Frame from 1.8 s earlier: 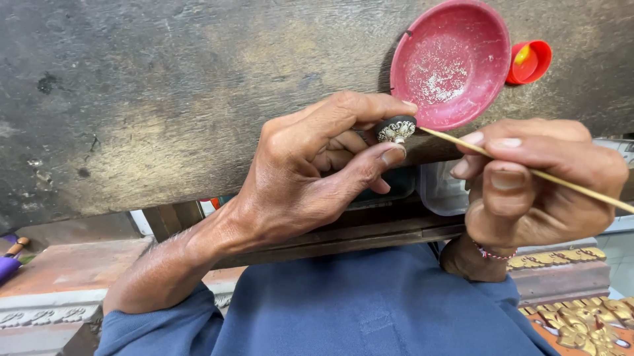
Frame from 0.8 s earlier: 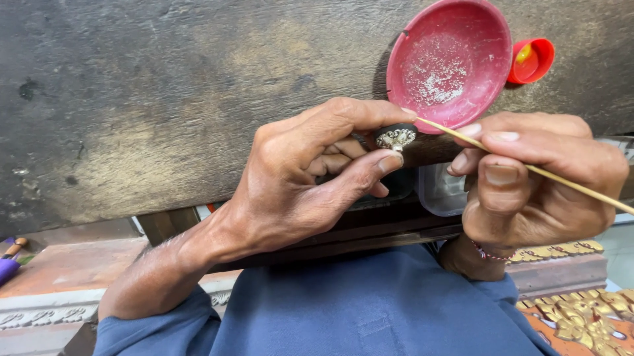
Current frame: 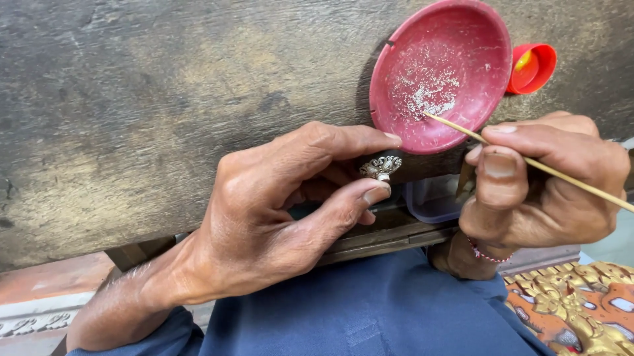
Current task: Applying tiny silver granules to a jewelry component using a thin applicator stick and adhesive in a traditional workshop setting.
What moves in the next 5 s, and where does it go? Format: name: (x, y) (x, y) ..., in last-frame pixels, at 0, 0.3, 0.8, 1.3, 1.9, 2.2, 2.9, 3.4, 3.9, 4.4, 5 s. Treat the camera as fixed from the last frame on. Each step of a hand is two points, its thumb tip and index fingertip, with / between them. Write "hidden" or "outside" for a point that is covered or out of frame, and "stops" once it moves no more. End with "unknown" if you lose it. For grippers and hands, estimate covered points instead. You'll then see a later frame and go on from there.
right hand: (505, 140)/(499, 134) (501, 144)/(496, 136) (497, 145)/(492, 133) (500, 139)/(496, 136) (512, 139)/(506, 131) (508, 141)/(502, 133) (506, 133)/(499, 132) (504, 136)/(499, 136) (508, 144)/(502, 136) (503, 143)/(500, 136) (518, 149)/(505, 143)

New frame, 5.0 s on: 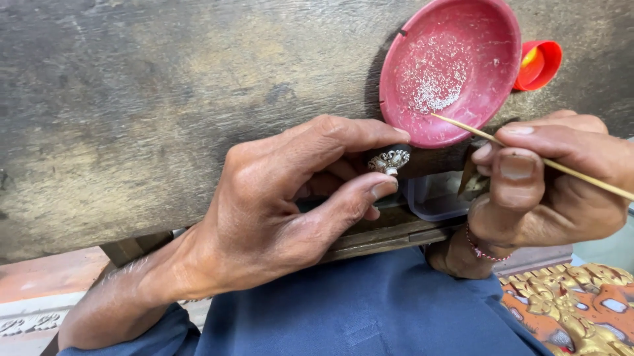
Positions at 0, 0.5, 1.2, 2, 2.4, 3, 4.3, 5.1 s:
silver filigree jewelry piece on dark base: (389, 159) (387, 174) (386, 174) (386, 173) (386, 175) (389, 172) (422, 203) (424, 199)
thin wooden applicator stick: (538, 158) (532, 217) (527, 214) (524, 211) (523, 213) (537, 214) outside outside
left hand: (388, 183)/(399, 138) (392, 201)/(402, 162) (392, 199)/(401, 159) (392, 197)/(401, 157) (389, 201)/(402, 160) (392, 202)/(397, 158) (414, 231)/(440, 175) (419, 228)/(435, 181)
right hand: (524, 143)/(509, 138) (530, 213)/(511, 193) (501, 200)/(501, 182) (498, 199)/(497, 179) (500, 200)/(499, 180) (517, 206)/(515, 182) (609, 213)/(593, 191) (588, 221)/(574, 202)

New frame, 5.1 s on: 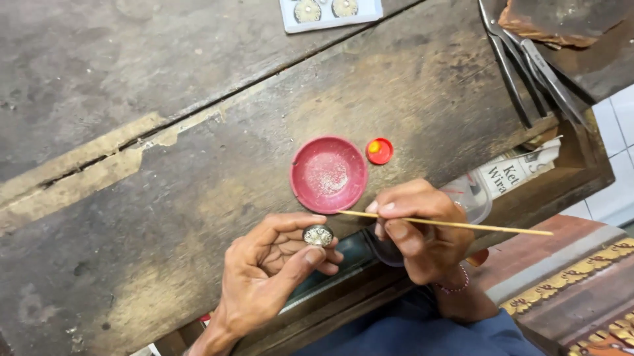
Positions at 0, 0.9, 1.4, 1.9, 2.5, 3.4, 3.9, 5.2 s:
silver filigree jewelry piece on dark base: (318, 235) (320, 227) (317, 225) (318, 225) (314, 221) (314, 219) (310, 219) (299, 223)
thin wooden applicator stick: (446, 223) (413, 205) (412, 206) (413, 200) (466, 173) (456, 170) (452, 166) (385, 236)
left hand: (319, 252)/(322, 224) (322, 243)/(328, 207) (319, 243)/(320, 201) (318, 245)/(322, 205) (314, 238)/(312, 204) (313, 236)/(311, 202) (315, 236)/(309, 203) (309, 238)/(299, 210)
right hand: (396, 219)/(389, 211) (381, 204)/(380, 195) (377, 205)/(375, 197) (381, 197)/(379, 195) (424, 156)/(422, 153) (411, 155)/(411, 152) (434, 158)/(430, 155) (358, 234)/(359, 221)

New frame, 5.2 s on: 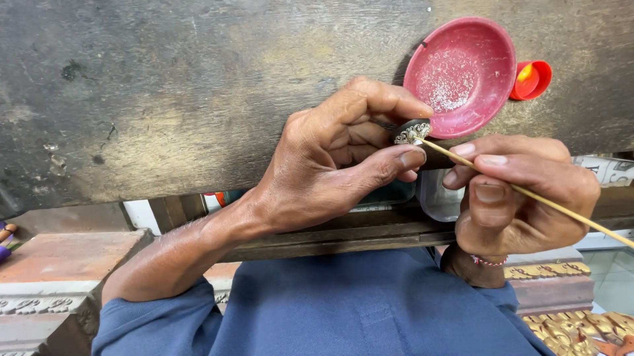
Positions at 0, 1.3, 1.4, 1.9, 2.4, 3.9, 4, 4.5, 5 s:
thin wooden applicator stick: (530, 194) (525, 195) (525, 194) (524, 194) (567, 180) (545, 148) (530, 158) (526, 163) (540, 147)
right hand: (491, 178)/(488, 161) (489, 176)/(487, 161) (488, 177)/(488, 163) (487, 177)/(489, 164) (544, 166)/(541, 149) (524, 117)/(520, 90) (511, 115)/(510, 88) (501, 131)/(492, 101) (536, 136)/(513, 142)

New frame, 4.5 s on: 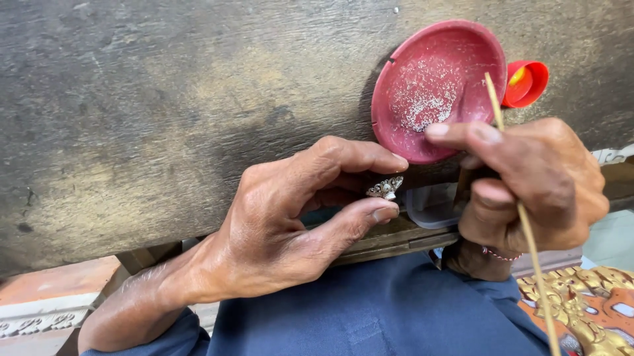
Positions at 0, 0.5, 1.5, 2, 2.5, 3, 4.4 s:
thin wooden applicator stick: (522, 213) (537, 181) (522, 176) (520, 175) (534, 172) stops
right hand: (491, 176)/(479, 129) (533, 177)/(505, 165) (500, 166)/(490, 149) (498, 163)/(489, 146) (519, 157)/(502, 152) (522, 153)/(508, 148) (513, 156)/(505, 145)

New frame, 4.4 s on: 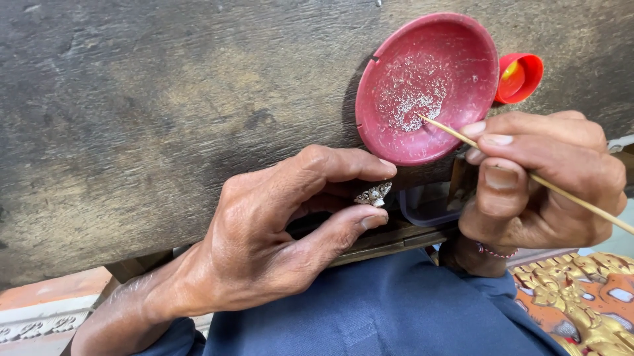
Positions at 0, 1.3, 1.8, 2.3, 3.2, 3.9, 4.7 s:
silver filigree jewelry piece on dark base: (373, 195) (374, 194) (375, 193) (375, 201) (369, 212) stops
thin wooden applicator stick: (530, 174) (533, 172) (544, 176) (533, 205) (509, 216) stops
left hand: (378, 218)/(383, 171) (380, 216)/(383, 171) (382, 218)/(384, 169) (378, 232)/(376, 176) (376, 234)/(380, 194) stops
right hand: (505, 157)/(497, 143) (516, 155)/(498, 145) (534, 157)/(513, 148) (539, 196)/(513, 182) (499, 212)/(487, 187) stops

